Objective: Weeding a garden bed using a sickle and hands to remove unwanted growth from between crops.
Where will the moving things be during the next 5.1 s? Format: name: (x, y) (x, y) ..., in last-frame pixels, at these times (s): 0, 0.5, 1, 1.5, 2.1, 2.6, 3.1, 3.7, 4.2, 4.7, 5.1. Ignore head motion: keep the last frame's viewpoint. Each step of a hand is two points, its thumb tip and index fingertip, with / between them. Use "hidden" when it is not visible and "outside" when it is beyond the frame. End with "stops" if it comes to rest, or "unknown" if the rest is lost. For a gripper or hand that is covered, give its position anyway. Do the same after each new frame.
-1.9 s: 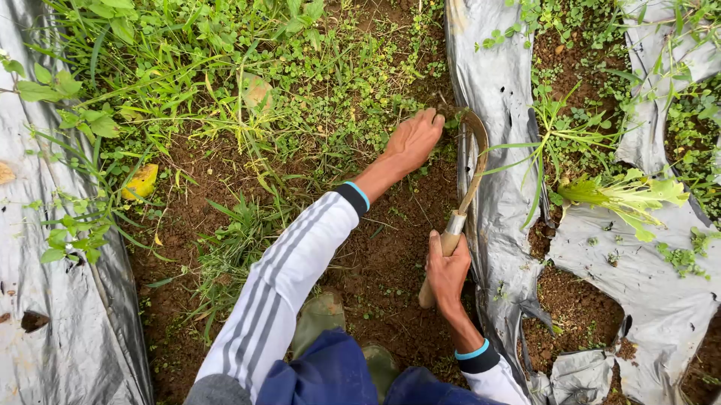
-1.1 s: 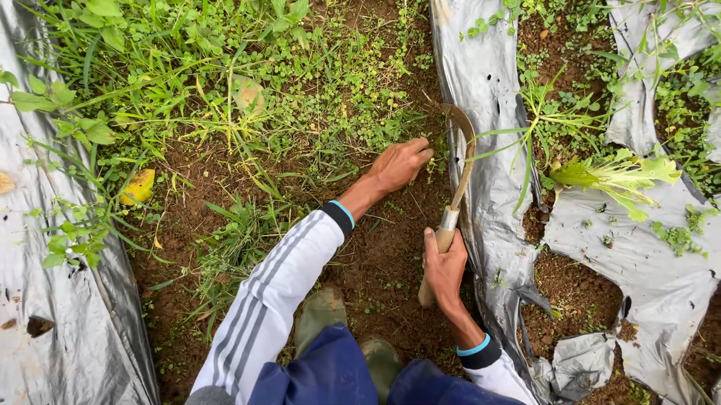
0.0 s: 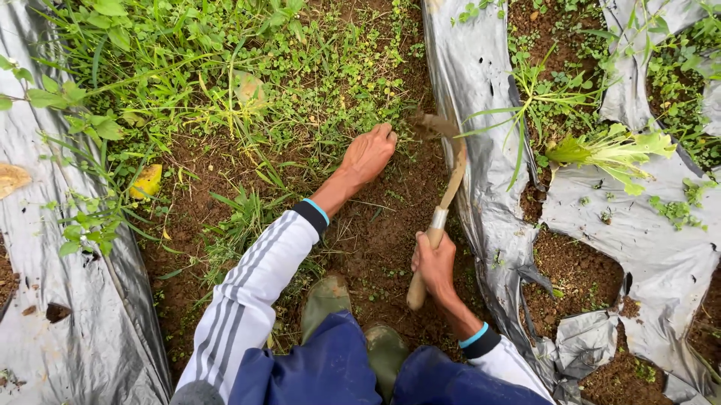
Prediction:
sickle with wooden handle: (444, 207) (431, 236) (436, 222) (440, 222) (424, 231) (431, 196) (425, 171) (433, 187) (424, 172) (411, 203) (411, 200)
left hand: (382, 141)/(388, 140) (355, 143)/(363, 142) (359, 155)/(369, 145) (385, 166)/(393, 162) (341, 159)/(345, 160) (348, 162)/(357, 150) (359, 165)/(366, 154) (389, 131)/(397, 112) (362, 133)/(368, 130) (325, 160)/(327, 161) (320, 175)/(325, 176)
right hand: (419, 233)/(418, 238) (408, 267)/(408, 273) (411, 251)/(411, 254) (416, 250)/(416, 254) (404, 261)/(404, 267) (403, 222)/(402, 227) (396, 199)/(397, 204) (406, 215)/(405, 223) (399, 201)/(400, 208) (393, 239)/(393, 244) (395, 234)/(398, 240)

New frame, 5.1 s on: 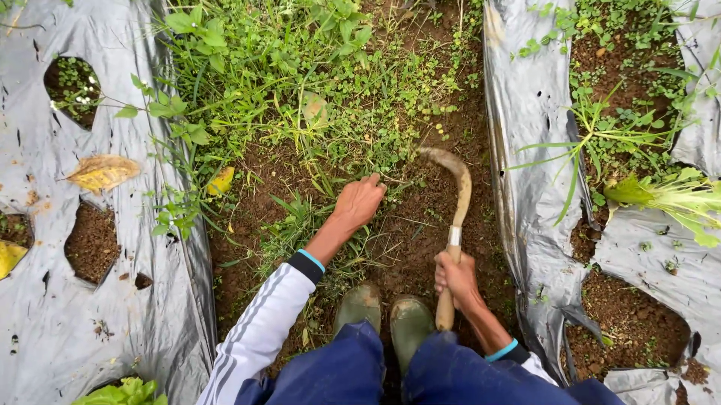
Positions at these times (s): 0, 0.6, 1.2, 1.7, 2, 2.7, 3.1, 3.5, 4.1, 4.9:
sickle with wooden handle: (456, 226) (444, 242) (455, 232) (443, 202) (466, 190) (461, 185) (459, 184) (447, 176) (433, 136) (434, 110)
left hand: (371, 193)/(376, 194) (397, 200)/(415, 184) (353, 194)/(361, 194) (331, 205)/(360, 192) (333, 209)/(358, 193) (337, 212)/(358, 192) stops
right hand: (437, 257)/(439, 264) (432, 266)/(436, 282) (455, 254)/(444, 273) (438, 219)/(428, 241) (453, 209)/(438, 226) (444, 201)/(431, 212) (441, 200)/(428, 212) (435, 195)/(421, 208) (424, 152)/(412, 167) (429, 127)/(417, 144)

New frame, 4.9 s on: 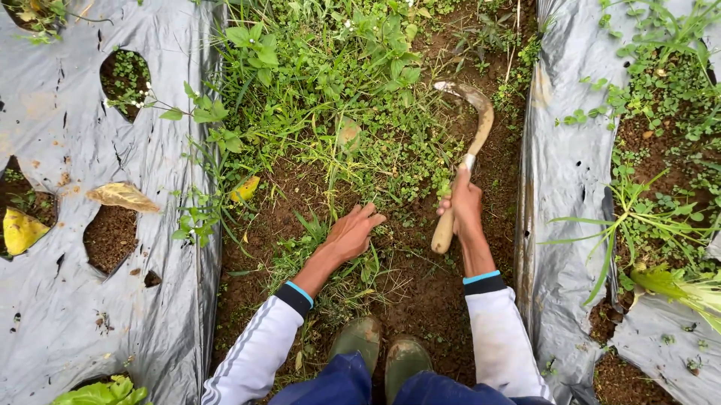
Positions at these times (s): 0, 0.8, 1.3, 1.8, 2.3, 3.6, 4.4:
sickle with wooden handle: (471, 155) (442, 246) (484, 226) (447, 248) (461, 232) (446, 264) (440, 269)
left hand: (362, 239)/(381, 219) (386, 210)/(404, 212) (414, 185)/(429, 180) (376, 185)/(401, 183) (374, 209)/(399, 192) (403, 239)/(443, 195) (358, 232)/(383, 217)
right hand: (464, 170)/(448, 184) (435, 263)/(428, 286) (472, 240)/(452, 252) (443, 265)/(430, 284) (453, 246)/(438, 263) (440, 280)/(429, 303) (439, 284)/(430, 307)

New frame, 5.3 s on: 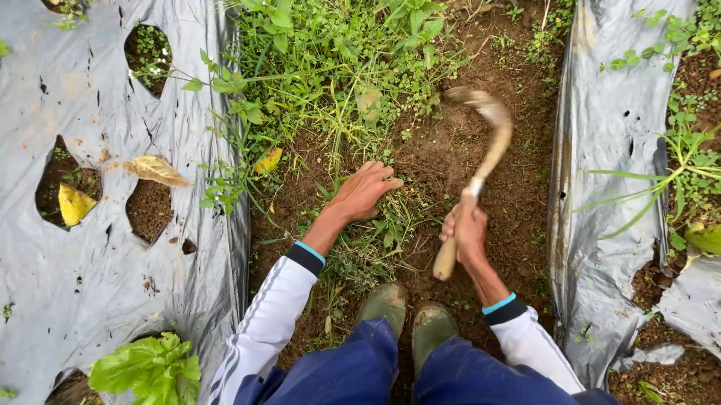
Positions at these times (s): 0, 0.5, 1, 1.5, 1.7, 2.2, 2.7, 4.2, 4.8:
sickle with wooden handle: (480, 177) (462, 194) (441, 218) (456, 201) (446, 220) (462, 194) (428, 214) (472, 225) (451, 256)
pile of pulled weeds: (366, 236) (365, 237) (361, 244) (361, 248) (363, 250) (360, 254) (367, 250) (361, 256) (345, 259)
left hand: (376, 208)/(398, 186) (372, 217)/(392, 193) (367, 240)/(382, 210) (365, 242)/(372, 206) (372, 246)/(374, 207) (368, 245)/(370, 205) (374, 237)/(362, 212) (352, 230)/(355, 221) (385, 229)/(401, 215)
right hand: (465, 193)/(451, 212) (457, 212)/(447, 233) (443, 234)/(437, 259) (449, 221)/(439, 238) (446, 236)/(440, 258) (452, 210)/(442, 229) (433, 229)/(431, 251) (464, 242)/(461, 265) (451, 278)/(456, 300)

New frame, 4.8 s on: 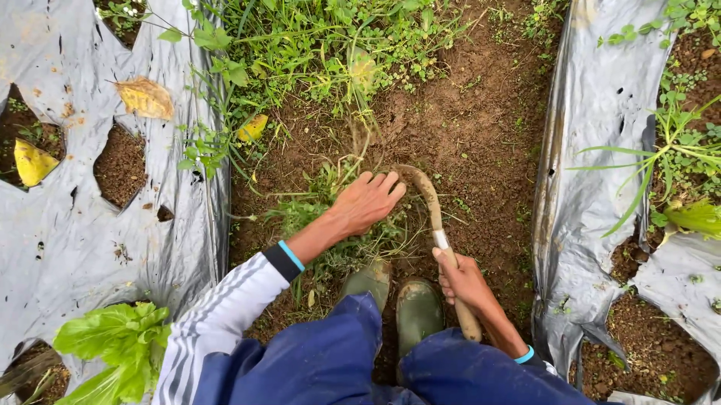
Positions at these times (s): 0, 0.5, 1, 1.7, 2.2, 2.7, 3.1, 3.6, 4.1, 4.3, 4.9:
sickle with wooden handle: (438, 232) (491, 211) (510, 203) (458, 209) (417, 253) (364, 246) (405, 176) (382, 188) (369, 199) (390, 189) (471, 139)
pile of pulled weeds: (332, 231) (351, 224) (349, 229) (333, 247) (334, 246) (284, 240) (307, 234) (314, 222) (322, 201) (325, 194) (324, 207)
left hand: (373, 203)/(391, 190) (408, 187)/(418, 184) (368, 188)/(371, 193) (306, 237)/(319, 222) (317, 286)/(313, 239) (242, 238)/(243, 239) (278, 258)/(282, 240) (295, 246)/(297, 227) (299, 222)/(294, 191) (298, 227)/(295, 190) (312, 200)/(309, 177)
right hand: (437, 252)/(442, 275) (479, 228)/(473, 252) (493, 217)/(480, 237) (447, 230)/(443, 249) (417, 279)/(425, 294) (380, 277)/(385, 280) (403, 215)/(404, 219) (377, 225)/(378, 227) (378, 233)/(382, 233) (404, 222)/(405, 228) (453, 179)/(458, 188)

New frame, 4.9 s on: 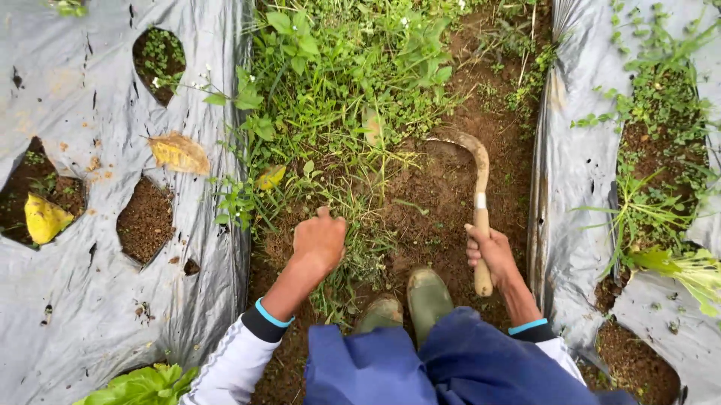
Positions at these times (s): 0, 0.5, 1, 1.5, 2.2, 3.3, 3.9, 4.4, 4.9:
sickle with wooden handle: (480, 195) (507, 177) (458, 178) (478, 149) (447, 151) (441, 170) (440, 151) (445, 168) (450, 177)
left hand: (340, 248)/(336, 227) (333, 142)/(356, 127) (377, 178)/(372, 180) (408, 186)/(411, 185) (397, 117)/(391, 120) (340, 162)/(341, 160) (366, 169)/(371, 167) (378, 181)/(383, 170) (404, 158)/(424, 139)
right hand: (466, 228)/(470, 235) (469, 208)/(471, 210) (451, 219)/(453, 220) (447, 184)/(449, 184) (430, 188)/(432, 192) (430, 210)/(430, 211) (426, 194)/(428, 194) (430, 208)/(431, 209) (429, 217)/(431, 217)

